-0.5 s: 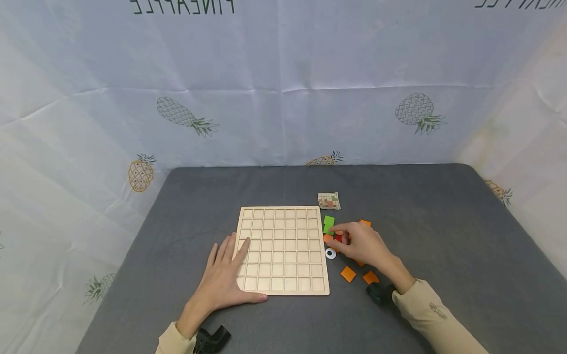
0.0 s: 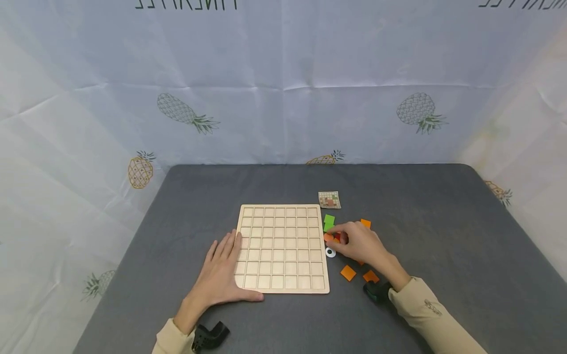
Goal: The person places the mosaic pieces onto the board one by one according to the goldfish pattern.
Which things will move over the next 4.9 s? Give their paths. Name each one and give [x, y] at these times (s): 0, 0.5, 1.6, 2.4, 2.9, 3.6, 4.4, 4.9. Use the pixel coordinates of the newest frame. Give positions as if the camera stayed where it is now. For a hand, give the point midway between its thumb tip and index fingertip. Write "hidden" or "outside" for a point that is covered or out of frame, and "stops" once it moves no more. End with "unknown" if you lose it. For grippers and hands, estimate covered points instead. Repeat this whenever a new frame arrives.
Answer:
salmon-orange round mosaic piece: [329, 237] [329, 239] [316, 229] [273, 232] [246, 248] [240, 255] stops
right hand: [327, 243] [328, 243] [316, 233] [271, 236] [245, 251] [237, 259] stops

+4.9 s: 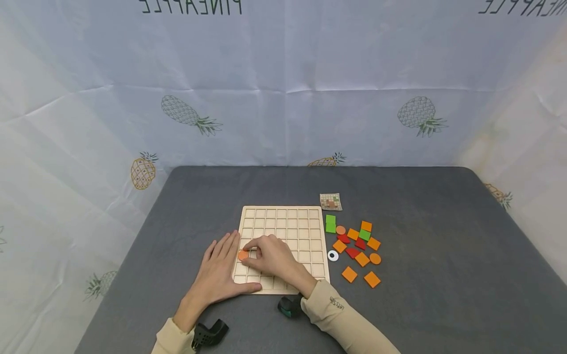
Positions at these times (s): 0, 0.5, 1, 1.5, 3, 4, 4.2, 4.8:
right hand: [241, 260] [241, 259] [240, 259] [246, 253] [340, 224] [341, 234] stops

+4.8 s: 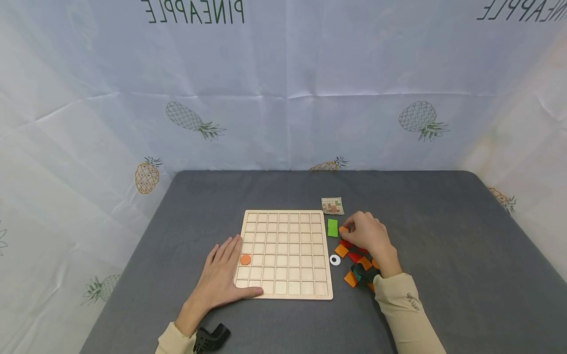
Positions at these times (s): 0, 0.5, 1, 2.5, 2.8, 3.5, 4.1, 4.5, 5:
salmon-orange round mosaic piece: [344, 230] [336, 225] [304, 221] [253, 237] stops
right hand: [343, 234] [336, 228] [303, 223] [250, 239] [247, 240] [247, 239] [253, 238] [277, 240] [305, 244]

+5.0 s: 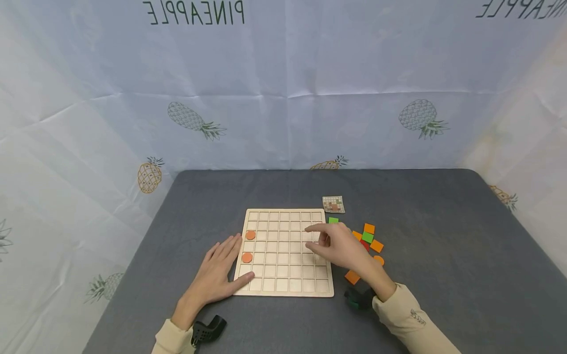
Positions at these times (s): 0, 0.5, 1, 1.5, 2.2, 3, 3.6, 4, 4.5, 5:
bright orange round mosaic piece: [379, 261] [379, 261] [379, 261] [379, 261] [378, 261] [366, 256] [337, 261] [317, 260] [287, 261] [263, 271]
right hand: [306, 242] [344, 250] [373, 263] [379, 269] [381, 268] [369, 264] [339, 269] [319, 266] [287, 268] [261, 276]

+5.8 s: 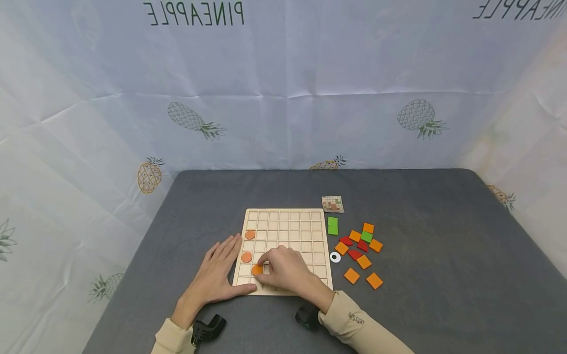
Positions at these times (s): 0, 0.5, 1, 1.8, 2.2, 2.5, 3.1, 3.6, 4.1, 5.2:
right hand: [255, 275] [256, 274] [258, 272] [327, 227] [345, 229] [352, 233] [349, 244] [349, 245] [348, 244] [345, 242]

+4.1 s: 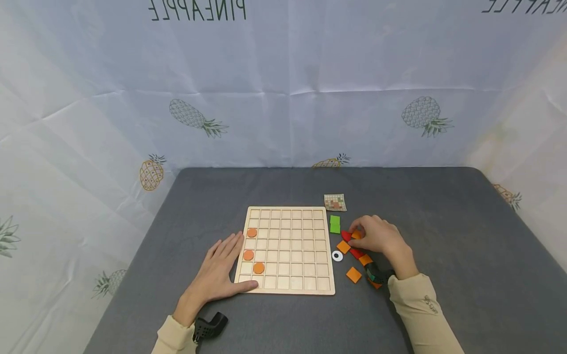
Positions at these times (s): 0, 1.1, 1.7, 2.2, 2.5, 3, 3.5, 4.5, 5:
red mosaic piece: [346, 236] [345, 234] [344, 230] [325, 230] [304, 237] [277, 253] [272, 264] stops
right hand: [351, 243] [348, 241] [347, 236] [327, 237] [304, 243] [276, 261] [271, 270] stops

